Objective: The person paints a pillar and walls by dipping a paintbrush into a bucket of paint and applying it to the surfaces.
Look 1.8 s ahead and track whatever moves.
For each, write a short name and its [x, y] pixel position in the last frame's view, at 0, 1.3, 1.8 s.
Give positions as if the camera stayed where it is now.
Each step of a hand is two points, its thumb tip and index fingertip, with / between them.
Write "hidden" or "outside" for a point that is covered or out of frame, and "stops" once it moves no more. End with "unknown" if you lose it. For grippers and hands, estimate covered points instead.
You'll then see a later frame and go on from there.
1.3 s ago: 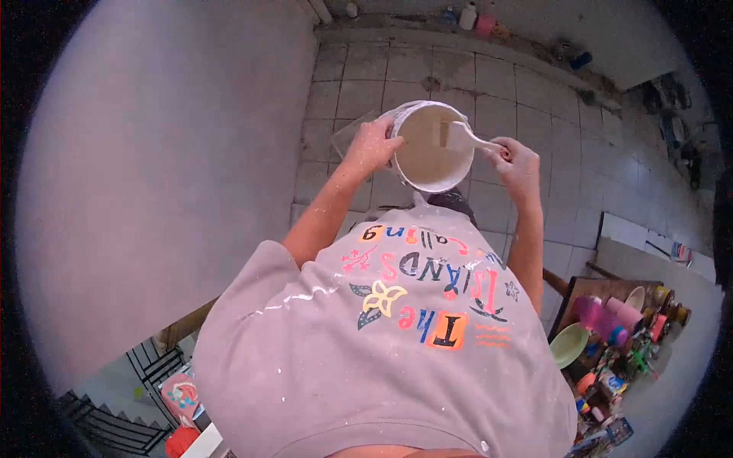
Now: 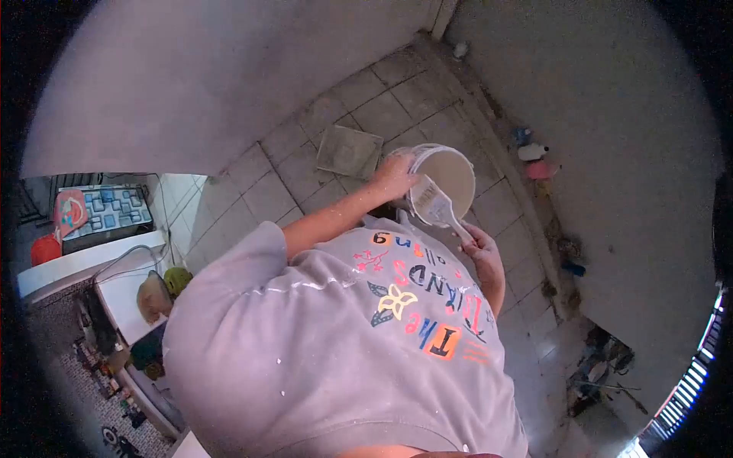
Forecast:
white paint bucket: [436, 183] [466, 92] [486, 81]
paint-covered paintbrush: [444, 213] [514, 123] [528, 130]
left hand: [417, 180]/[414, 168] [441, 82]/[434, 81] [463, 71]/[452, 66]
right hand: [464, 242]/[462, 222] [532, 152]/[533, 142] [541, 164]/[539, 154]

